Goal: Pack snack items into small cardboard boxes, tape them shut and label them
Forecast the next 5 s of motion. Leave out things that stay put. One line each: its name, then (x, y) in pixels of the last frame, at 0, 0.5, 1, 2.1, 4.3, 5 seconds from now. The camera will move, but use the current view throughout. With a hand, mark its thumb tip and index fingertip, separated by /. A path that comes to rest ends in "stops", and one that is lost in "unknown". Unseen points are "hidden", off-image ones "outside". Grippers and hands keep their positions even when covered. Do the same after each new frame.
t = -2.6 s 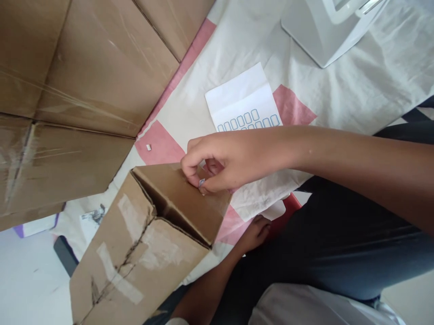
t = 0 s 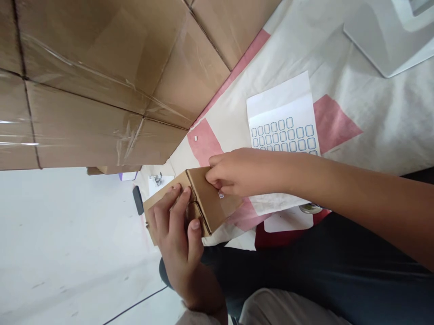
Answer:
taped brown cardboard box: (195, 202) (199, 199) (197, 197) hidden outside outside
small label sticker: (221, 194) outside stops
long cardboard box with torn flaps: (108, 170) (108, 170) (108, 170) (108, 170) (109, 158) (163, 220)
purple soft packet: (128, 176) (128, 176) (128, 176) (128, 176) (117, 174) (132, 233)
left hand: (193, 218)/(188, 188) (191, 217)/(190, 188) (194, 216)/(194, 187) (225, 201)/(232, 198) (124, 170)/(120, 170) (147, 230)/(134, 209)
right hand: (227, 188)/(227, 191) (226, 186)/(225, 188) (224, 179)/(213, 169) unknown

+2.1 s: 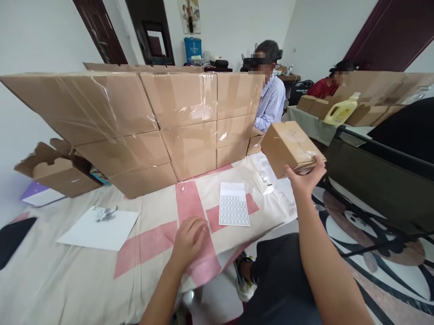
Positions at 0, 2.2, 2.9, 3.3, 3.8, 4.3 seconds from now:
taped brown cardboard box: (292, 149) (264, 153) stops
long cardboard box with torn flaps: (60, 170) (27, 170) (123, 246) (197, 230) (194, 266) (179, 277)
purple soft packet: (41, 194) (25, 188) (45, 264) (147, 223) (126, 224) (49, 309)
left hand: (202, 228)/(207, 227) (45, 188)/(28, 186) (74, 265)/(71, 231) (164, 234)/(153, 205) (128, 233)/(109, 213) outside
right hand: (283, 168)/(311, 155) (55, 182)/(56, 166) outside (183, 302)/(168, 284) (223, 243)/(216, 234) (206, 265)/(205, 269)

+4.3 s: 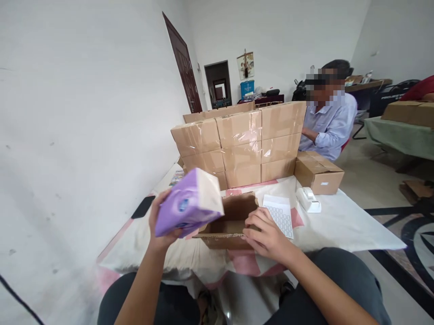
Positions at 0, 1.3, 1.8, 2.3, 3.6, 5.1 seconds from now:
long cardboard box with torn flaps: (229, 223) (229, 218) (219, 219) (222, 218) stops
purple soft packet: (189, 203) (234, 218) hidden hidden hidden hidden
left hand: (178, 228)/(172, 192) (217, 217)/(220, 216) unknown
right hand: (245, 233)/(244, 235) (258, 224)/(258, 206) (242, 214)/(251, 196) (248, 206)/(244, 208) (313, 191)/(315, 195) (323, 210)/(329, 205)

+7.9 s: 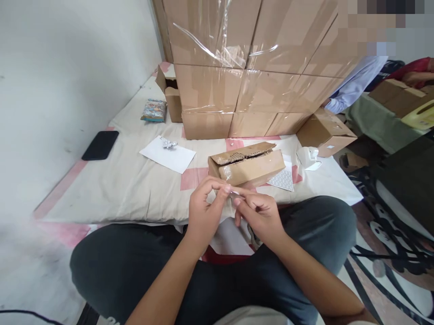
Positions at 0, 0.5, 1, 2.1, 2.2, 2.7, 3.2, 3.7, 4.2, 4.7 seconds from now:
long cardboard box with torn flaps: (247, 166) (247, 166) (244, 175) (236, 172) (237, 172) (238, 170) stops
strip of clear tape: (232, 192) (225, 194) (176, 173) (227, 170) (232, 171) (240, 175) (225, 175) (221, 178) (245, 184) (237, 185)
left hand: (228, 185)/(230, 194) (215, 182)/(217, 190) (185, 149)/(179, 164) (233, 171)/(222, 159) (234, 167)/(221, 157) (244, 172)/(229, 159) (228, 169)/(219, 158) (228, 164)/(217, 154) (251, 173)/(232, 156) (240, 185)/(230, 168)
right hand: (234, 201)/(257, 219) (231, 208)/(245, 214) (257, 177)/(253, 174) (245, 167)/(239, 152) stops

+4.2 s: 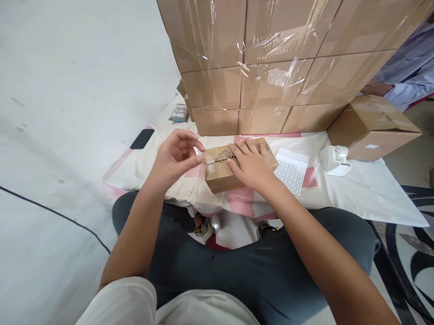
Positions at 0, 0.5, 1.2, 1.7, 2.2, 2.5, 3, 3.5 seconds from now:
strip of clear tape: (203, 167) (209, 171) (210, 167) (210, 164) (205, 160) (210, 160) (209, 160) (210, 156)
left hand: (206, 158)/(195, 143) (210, 172)/(204, 156) (215, 181)/(212, 154) (212, 158)/(208, 151) (205, 150)/(203, 150) (210, 150)/(208, 153) (211, 150)/(206, 140) (217, 161)/(209, 146)

